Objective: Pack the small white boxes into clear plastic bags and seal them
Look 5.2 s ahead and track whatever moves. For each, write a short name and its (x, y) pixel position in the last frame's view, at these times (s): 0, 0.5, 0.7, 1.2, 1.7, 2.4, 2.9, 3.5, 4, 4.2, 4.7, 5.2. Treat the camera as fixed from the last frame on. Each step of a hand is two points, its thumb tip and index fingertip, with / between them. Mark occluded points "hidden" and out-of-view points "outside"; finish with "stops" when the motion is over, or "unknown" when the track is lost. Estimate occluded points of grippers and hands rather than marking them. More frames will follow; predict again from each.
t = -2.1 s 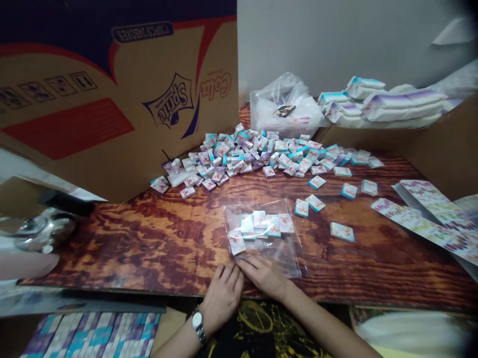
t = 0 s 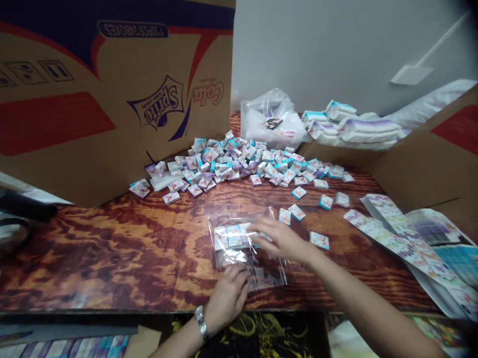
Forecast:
small white box with pink print: (220, 238) (219, 238) (220, 238) (221, 237) (222, 237) (225, 239) (226, 237) (222, 237) (220, 237) (220, 237) (218, 227) (217, 229)
left hand: (247, 284)/(254, 273) (250, 293)/(259, 277) (252, 294)/(259, 278) (271, 296)/(269, 271) (261, 275)/(271, 259) (271, 264)/(277, 249) (271, 259)/(276, 247) (232, 295)/(232, 278) (230, 296)/(232, 279) (231, 297)/(233, 279) (231, 297)/(234, 279) (228, 265)/(219, 241)
right hand: (253, 241)/(245, 235) (252, 255)/(246, 250) (253, 253)/(245, 247) (261, 245)/(259, 247) (282, 252)/(283, 237) (284, 245)/(277, 239) (287, 250)/(281, 242) (230, 272)/(221, 261) (234, 272)/(223, 262) (228, 267)/(220, 259) (222, 249)/(220, 248) (233, 247)/(224, 236)

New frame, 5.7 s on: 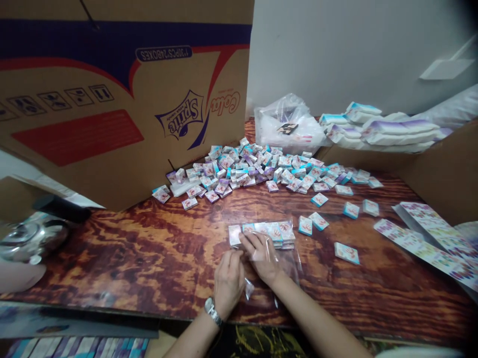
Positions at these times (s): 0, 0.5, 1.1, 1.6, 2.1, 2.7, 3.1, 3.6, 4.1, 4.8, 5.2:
small white and blue box: (347, 254) (347, 254) (347, 254) (347, 254) (347, 254) (340, 248) (322, 217) (308, 222) (286, 271) (288, 242) (289, 235)
small white and blue box: (319, 221) (319, 221) (319, 221) (319, 221) (319, 221) (319, 221) (322, 220) (308, 225) (283, 274) hidden hidden
small white and blue box: (305, 226) (305, 226) (305, 226) (305, 226) (305, 226) (305, 226) (305, 226) (305, 226) (281, 275) hidden hidden
left hand: (236, 261)/(244, 253) (237, 259)/(242, 251) (262, 310)/(264, 289) (295, 320)/(289, 287) (289, 304)/(286, 289) (291, 302)/(296, 279) (283, 290)/(294, 280) (269, 283)/(281, 272) (257, 266)/(270, 252) (260, 266)/(275, 252) (259, 267)/(274, 253)
right hand: (247, 246)/(239, 236) (249, 248)/(241, 238) (255, 254)/(249, 249) (277, 252)/(272, 248) (277, 274)/(269, 267) (346, 253)/(339, 236) (322, 223)/(318, 210) (306, 230)/(310, 215) (290, 290)/(282, 268) (283, 268)/(277, 256) (300, 265)/(293, 261)

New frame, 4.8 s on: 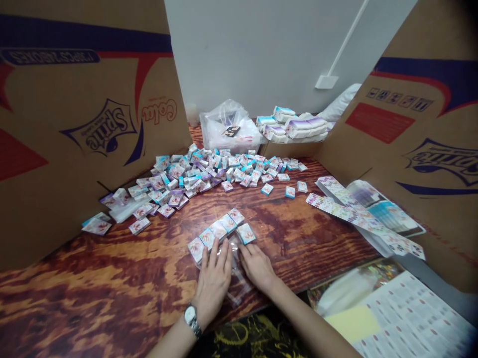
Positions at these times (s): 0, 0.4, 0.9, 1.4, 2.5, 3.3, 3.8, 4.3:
clear plastic bag of small boxes: (223, 253) (230, 251) (230, 244) (228, 245) (227, 243) (227, 243) (228, 235) (228, 235)
stack of white and purple boxes: hidden hidden hidden (255, 203) (241, 233) (249, 219) (225, 184) (229, 190)
small white and blue box: hidden hidden hidden (272, 205) (293, 223) stops
left hand: (221, 265)/(233, 247) (220, 267)/(233, 248) (229, 265)/(232, 249) (219, 269)/(230, 248) (240, 242)/(238, 220) (246, 234)/(246, 209) (230, 237)/(230, 218) (221, 246)/(222, 229)
right hand: (245, 258)/(239, 249) (253, 251)/(248, 250) (241, 178)/(244, 165) (268, 197)/(265, 189) (255, 228)/(248, 226) (249, 220)/(247, 213) (223, 179)/(220, 174) (230, 191)/(223, 185)

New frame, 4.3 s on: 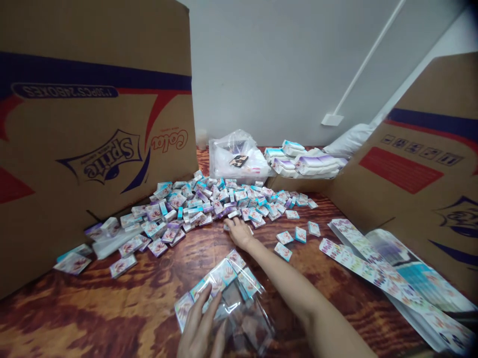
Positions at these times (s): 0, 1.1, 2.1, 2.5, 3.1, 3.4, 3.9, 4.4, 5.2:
clear plastic bag of small boxes: (226, 303) (227, 311) (225, 324) (222, 325) (226, 321) (226, 322) (226, 319) (230, 321) (231, 319)
stack of white and purple boxes: (230, 225) (285, 263) outside (232, 305) (237, 303) (237, 297) (237, 287) stops
small white and blue box: hidden hidden hidden outside outside outside outside (314, 312) (268, 265)
small white and blue box: (283, 252) (283, 252) (283, 252) (283, 252) (283, 252) (283, 252) (283, 252) (283, 252) (268, 269)
left hand: (215, 321)/(219, 295) outside/(212, 328) outside/(229, 337) outside/(225, 331) outside/(225, 330) outside/(224, 331) outside/(228, 336) outside/(234, 354) outside/(226, 337)
right hand: (232, 229)/(224, 220) (292, 267)/(280, 248) outside/(260, 323) (237, 334)/(236, 291) (246, 330)/(233, 313) (247, 323)/(233, 307) (248, 326)/(237, 313) (308, 319)/(303, 289) (277, 277)/(264, 258)

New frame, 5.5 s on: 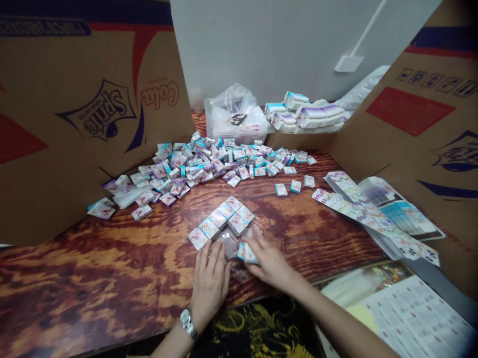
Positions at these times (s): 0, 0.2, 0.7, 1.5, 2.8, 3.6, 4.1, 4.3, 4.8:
small white and blue box: (248, 253) (233, 244) (232, 240) (231, 236) (228, 230) stops
small white and blue box: (246, 256) (232, 247) (232, 243) hidden hidden hidden hidden hidden hidden
small white and blue box: (243, 253) (231, 249) (230, 246) hidden hidden hidden hidden hidden hidden
stack of white and purple boxes: hidden hidden hidden hidden (232, 179) (268, 193) (250, 197) (254, 195) (251, 234)
left hand: (226, 265)/(227, 245) (224, 267)/(227, 247) (223, 267)/(226, 247) (221, 267)/(225, 247) (221, 259)/(226, 248) (218, 265)/(225, 249) (220, 267)/(226, 251) (222, 273)/(226, 257) (248, 257)/(235, 226)
right hand: (252, 259)/(243, 235) (235, 256)/(234, 231) (236, 254)/(233, 239) (233, 258)/(230, 247) (236, 186)/(229, 175) (273, 206)/(265, 195) (249, 202)/(252, 187) (254, 203)/(255, 187) (250, 237)/(243, 227)

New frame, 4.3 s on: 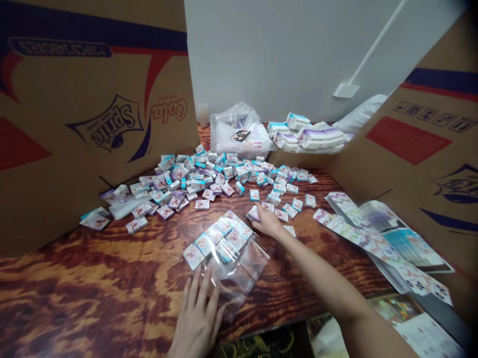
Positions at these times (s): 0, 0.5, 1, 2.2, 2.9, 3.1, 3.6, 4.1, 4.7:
stack of white and purple boxes: (254, 214) (250, 262) (256, 283) (257, 304) (228, 284) (224, 279) (227, 282) (218, 264) (215, 261)
left hand: (216, 302)/(221, 283) (246, 288)/(234, 252) (238, 298)/(246, 281) (235, 310)/(249, 302) (217, 315)/(218, 301) (213, 320)/(223, 298) (215, 307)/(213, 285) (211, 311)/(215, 290) (204, 312)/(213, 296)
right hand: (254, 222)/(255, 204) (250, 265)/(242, 252) (255, 303)/(252, 272) (265, 320)/(261, 303) (233, 296)/(226, 280) (229, 291)/(222, 275) (235, 294)/(227, 280) (223, 282)/(220, 265) (217, 291)/(204, 283)

